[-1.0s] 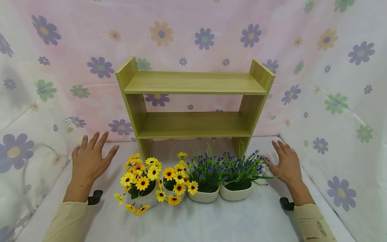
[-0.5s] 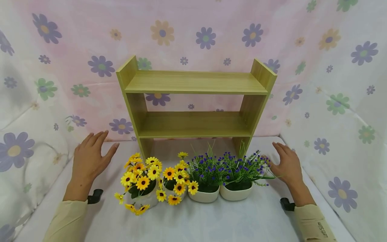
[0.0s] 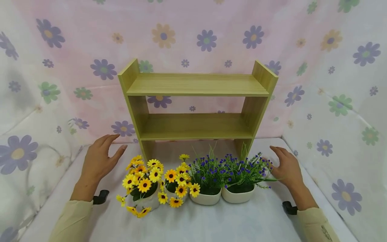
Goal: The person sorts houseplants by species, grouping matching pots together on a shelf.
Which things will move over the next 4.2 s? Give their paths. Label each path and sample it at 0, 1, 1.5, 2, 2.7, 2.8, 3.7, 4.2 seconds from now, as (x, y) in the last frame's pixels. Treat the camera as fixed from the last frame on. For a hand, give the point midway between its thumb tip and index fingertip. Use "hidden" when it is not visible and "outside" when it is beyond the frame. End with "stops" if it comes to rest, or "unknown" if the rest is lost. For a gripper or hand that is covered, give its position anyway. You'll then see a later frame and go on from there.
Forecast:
purple flowering plant in white oval pot: (240, 183) (240, 183) (240, 183) (240, 183) (241, 181) (242, 179) (253, 153) (254, 121)
left hand: (118, 141) (132, 131) (136, 131) stops
right hand: (268, 155) (258, 165) (251, 173) (245, 182) (242, 183) (244, 183) (254, 158) (256, 131)

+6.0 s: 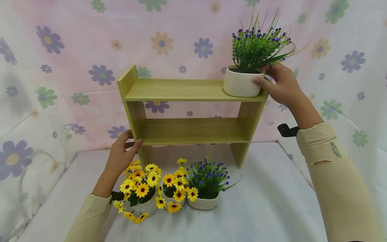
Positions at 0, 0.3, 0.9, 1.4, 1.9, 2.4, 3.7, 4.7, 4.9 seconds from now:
purple flowering plant in white oval pot: (205, 188) (205, 188) (205, 188) (205, 188) (205, 188) (205, 188) (205, 187) (207, 177) (209, 172)
right hand: (253, 76) (253, 77) (259, 81) (263, 107) (242, 143) (226, 160) (209, 190) (212, 182) (213, 177)

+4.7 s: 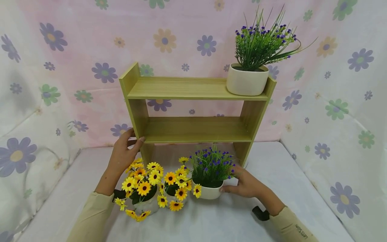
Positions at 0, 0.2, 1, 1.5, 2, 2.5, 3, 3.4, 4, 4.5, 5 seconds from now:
purple flowering plant in white oval pot: (209, 176) (210, 172) (211, 158) (206, 140) (200, 114) (189, 82) (175, 64) (170, 61) (156, 61) (148, 60) (148, 60)
right hand: (214, 181) (215, 176) (219, 166) (217, 149) (213, 120) (204, 94) (188, 77) (180, 75) (164, 73) (156, 74) (158, 70)

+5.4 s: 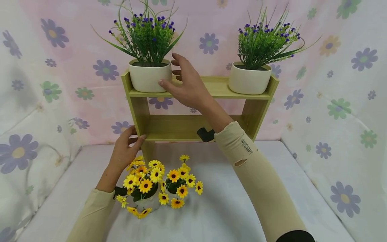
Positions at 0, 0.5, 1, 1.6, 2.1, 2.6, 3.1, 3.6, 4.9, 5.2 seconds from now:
small sunflower plant in white ribbed pot: (179, 186) (179, 186) (179, 186) (179, 186) (179, 186) (179, 186) (179, 185) (179, 185) (189, 169) (197, 158)
right hand: (162, 67) (169, 84) (180, 118) (191, 147) (190, 167) (184, 183) (174, 188) (173, 187) (184, 170) (193, 161)

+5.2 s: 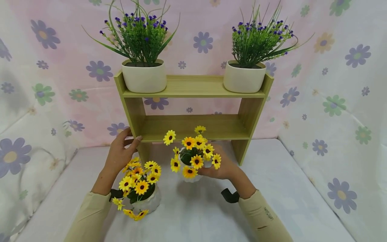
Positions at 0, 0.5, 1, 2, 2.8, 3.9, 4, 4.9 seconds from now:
small sunflower plant in white ribbed pot: (193, 158) (208, 140) (221, 130) (232, 120) (236, 120) stops
right hand: (189, 161) (204, 143) (217, 132) (228, 120) (236, 118) (200, 141) (194, 144) (158, 183)

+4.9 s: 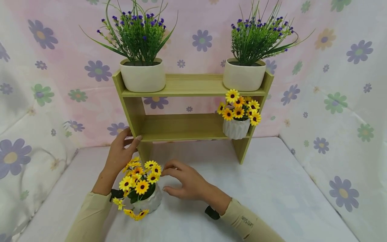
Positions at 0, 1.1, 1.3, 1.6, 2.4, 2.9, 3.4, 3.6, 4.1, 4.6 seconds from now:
full sunflower plant in white ribbed pot: (140, 189) (140, 190) (143, 191) (145, 187) (154, 166) (160, 157) (163, 133) (163, 125) (158, 119) (153, 120)
right hand: (158, 183) (147, 200) (148, 201) (149, 199) (159, 177) (163, 168) (168, 145) (167, 134) (162, 126) (156, 123)

